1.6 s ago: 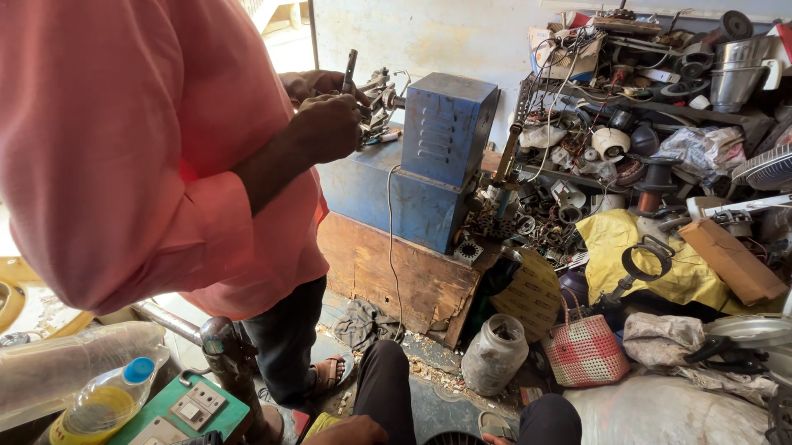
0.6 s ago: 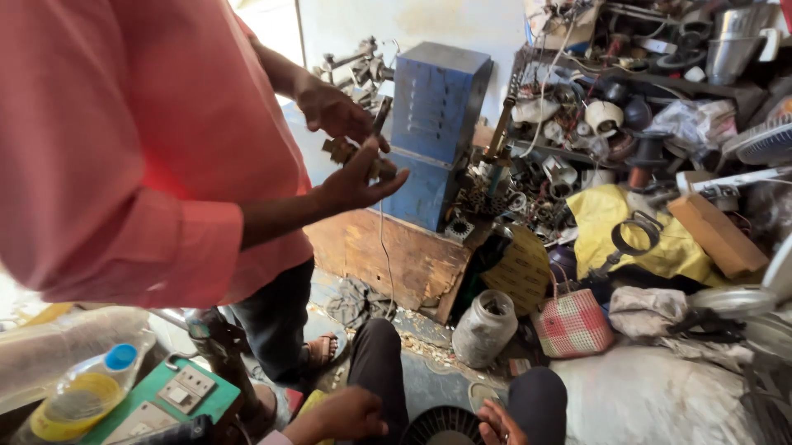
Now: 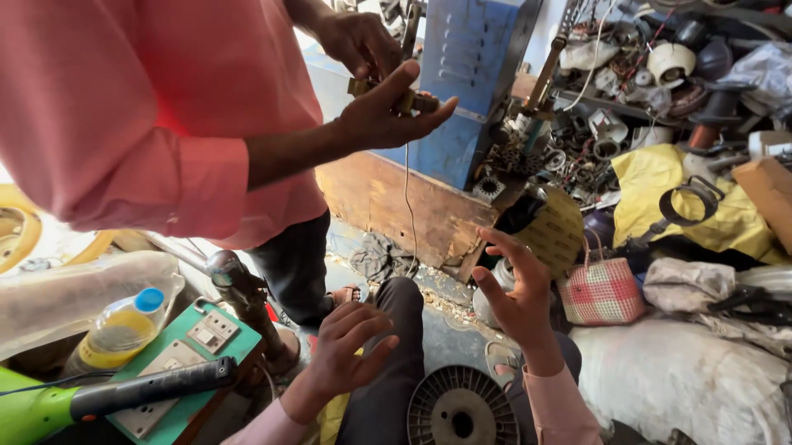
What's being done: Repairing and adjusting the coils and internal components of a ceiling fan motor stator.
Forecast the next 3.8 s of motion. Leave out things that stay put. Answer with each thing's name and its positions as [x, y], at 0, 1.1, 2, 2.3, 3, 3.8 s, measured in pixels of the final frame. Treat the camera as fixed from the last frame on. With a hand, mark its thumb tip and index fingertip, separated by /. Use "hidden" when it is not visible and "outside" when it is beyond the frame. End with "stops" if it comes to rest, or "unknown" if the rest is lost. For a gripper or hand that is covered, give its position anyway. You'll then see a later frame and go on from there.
left hand: [395, 339]/[388, 326] [374, 368]/[372, 358] [374, 366]/[373, 359] [375, 370]/[372, 362] [373, 373]/[368, 365] [372, 376]/[369, 368]
right hand: [475, 272]/[484, 235] [462, 361]/[464, 354] stops

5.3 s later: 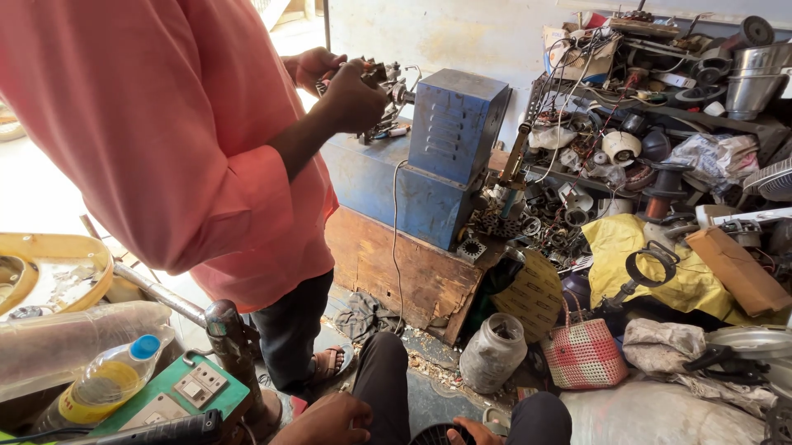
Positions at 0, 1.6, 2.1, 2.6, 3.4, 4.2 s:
fan motor stator with metal shaft: [353, 79] [353, 79] [353, 79] [353, 79] [353, 79] [528, 338]
left hand: [363, 439]/[358, 429] [372, 434]/[368, 424] [370, 432]/[367, 420] [370, 435]/[368, 423] [374, 434]/[371, 422] [390, 419]/[391, 402]

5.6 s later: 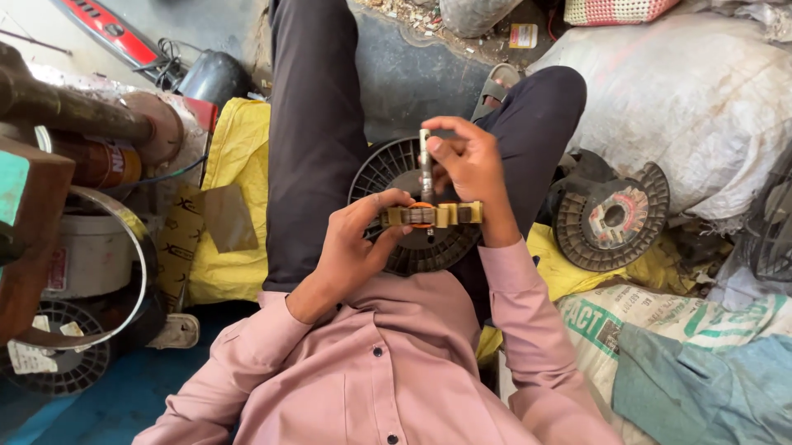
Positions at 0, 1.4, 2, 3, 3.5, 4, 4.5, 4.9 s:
fan motor stator with metal shaft: [429, 215] [411, 193] [430, 222] [422, 197] [422, 207] [425, 205] [427, 207] [420, 226]
left hand: [407, 228]/[405, 197] [407, 220]/[399, 194] [399, 207]/[402, 196] [411, 213]/[403, 189] [409, 213]/[420, 166] [411, 206]/[423, 167] [428, 217]/[427, 159] [428, 209]/[429, 164]
right hand: [431, 141]/[423, 129] [504, 214]/[466, 193] [497, 213]/[460, 191] [441, 244]/[447, 234] [429, 241]/[433, 229] [432, 252]/[439, 235] [427, 259]/[426, 253] [421, 249]/[422, 234]

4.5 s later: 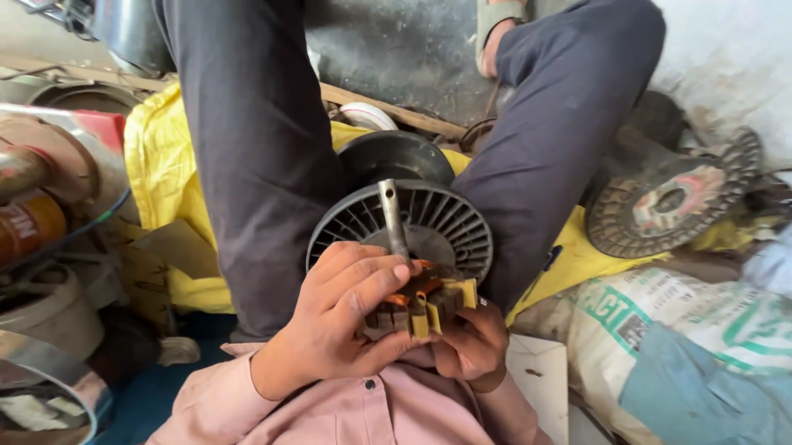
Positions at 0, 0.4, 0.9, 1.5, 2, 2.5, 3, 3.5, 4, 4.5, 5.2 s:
fan motor stator with metal shaft: [418, 297] [417, 299] [432, 307] [431, 308] [433, 284] [438, 279] [435, 278] [435, 279] [434, 281] [437, 282] [449, 289]
blue-handled screwdriver: hidden hidden [575, 250] [557, 247] [626, 329] [588, 319] [550, 318] [549, 332] [565, 320] [556, 331] [647, 323]
left hand: [417, 332]/[402, 269] [413, 332]/[408, 270] [429, 312]/[415, 288] [425, 329]/[419, 288] [429, 315]/[425, 274] [435, 316]/[435, 275] [433, 310]/[434, 275] [431, 303]/[432, 277] [431, 305]/[431, 279] [433, 314]/[433, 276] [434, 315]/[455, 265]
right hand: [433, 326]/[431, 317] [422, 320]/[424, 292] [578, 271]/[592, 258] [552, 259]/[576, 229] [646, 352]/[704, 326] [603, 347]/[641, 315] [582, 357]/[592, 335] [574, 371]/[578, 363] [612, 362]/[610, 340] [611, 372]/[603, 353] [665, 340]/[709, 335]

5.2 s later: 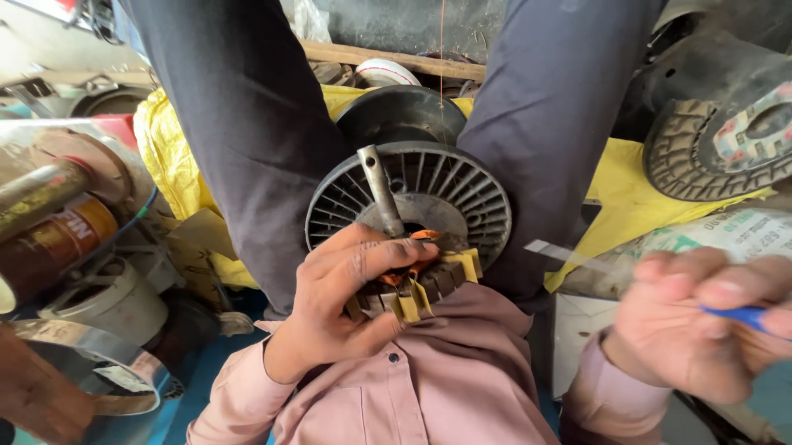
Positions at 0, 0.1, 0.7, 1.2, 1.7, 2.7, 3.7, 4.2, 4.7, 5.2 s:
fan motor stator with metal shaft: [412, 276] [415, 282] [425, 320] [416, 333] [409, 297] [416, 315] [389, 297] [371, 332] [387, 285] [378, 288]
blue-handled screwdriver: [687, 304] [739, 299] [634, 222] [628, 270] stops
thin copper wire: [442, 52] [442, 52] [442, 52] [442, 52] [451, 196] hidden hidden hidden hidden hidden
left hand: [402, 305]/[412, 248] [408, 307]/[412, 251] [429, 379]/[404, 283] [430, 397]/[389, 212] [397, 332]/[379, 243] [387, 338]/[363, 284] [403, 369]/[369, 374] [331, 386]/[331, 347] [304, 278]/[366, 212] [387, 419]/[375, 410]
right hand: [716, 324]/[773, 316] [742, 316]/[777, 306] [624, 229]/[642, 218] [496, 341]/[516, 317] [457, 335]/[461, 330] [504, 337]/[510, 324] [374, 259]/[375, 244] [415, 155]/[422, 141] [435, 326]/[445, 321] [395, 405]/[390, 415]

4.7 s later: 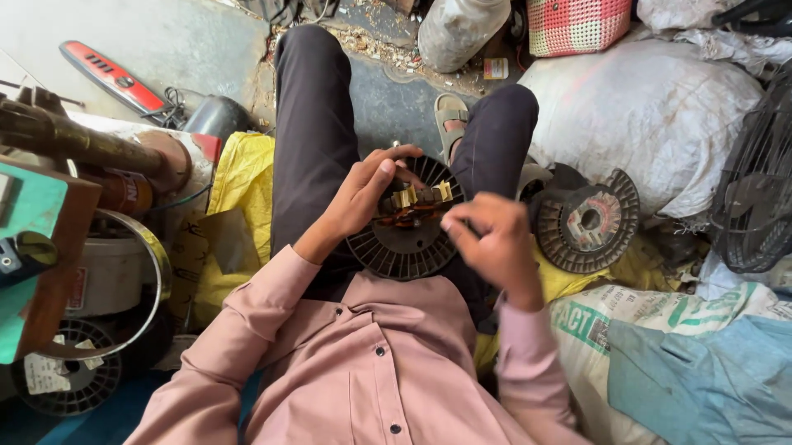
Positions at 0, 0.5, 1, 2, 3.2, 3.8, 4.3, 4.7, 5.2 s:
left hand: [392, 161]/[419, 151] [400, 286]/[394, 279] [391, 250]/[392, 246] [403, 177]/[420, 152] [402, 266]/[406, 260] [401, 159]/[425, 139] [383, 233]/[382, 231] [395, 269]/[395, 264] [391, 219]/[396, 164]
right hand: [443, 220]/[450, 217] [432, 228]/[432, 228] [412, 154]/[418, 145] [461, 180]/[468, 180] [418, 162]/[419, 156] [452, 167]/[457, 162] [427, 253]/[430, 245] [417, 168]/[418, 171] [432, 153]/[434, 147]

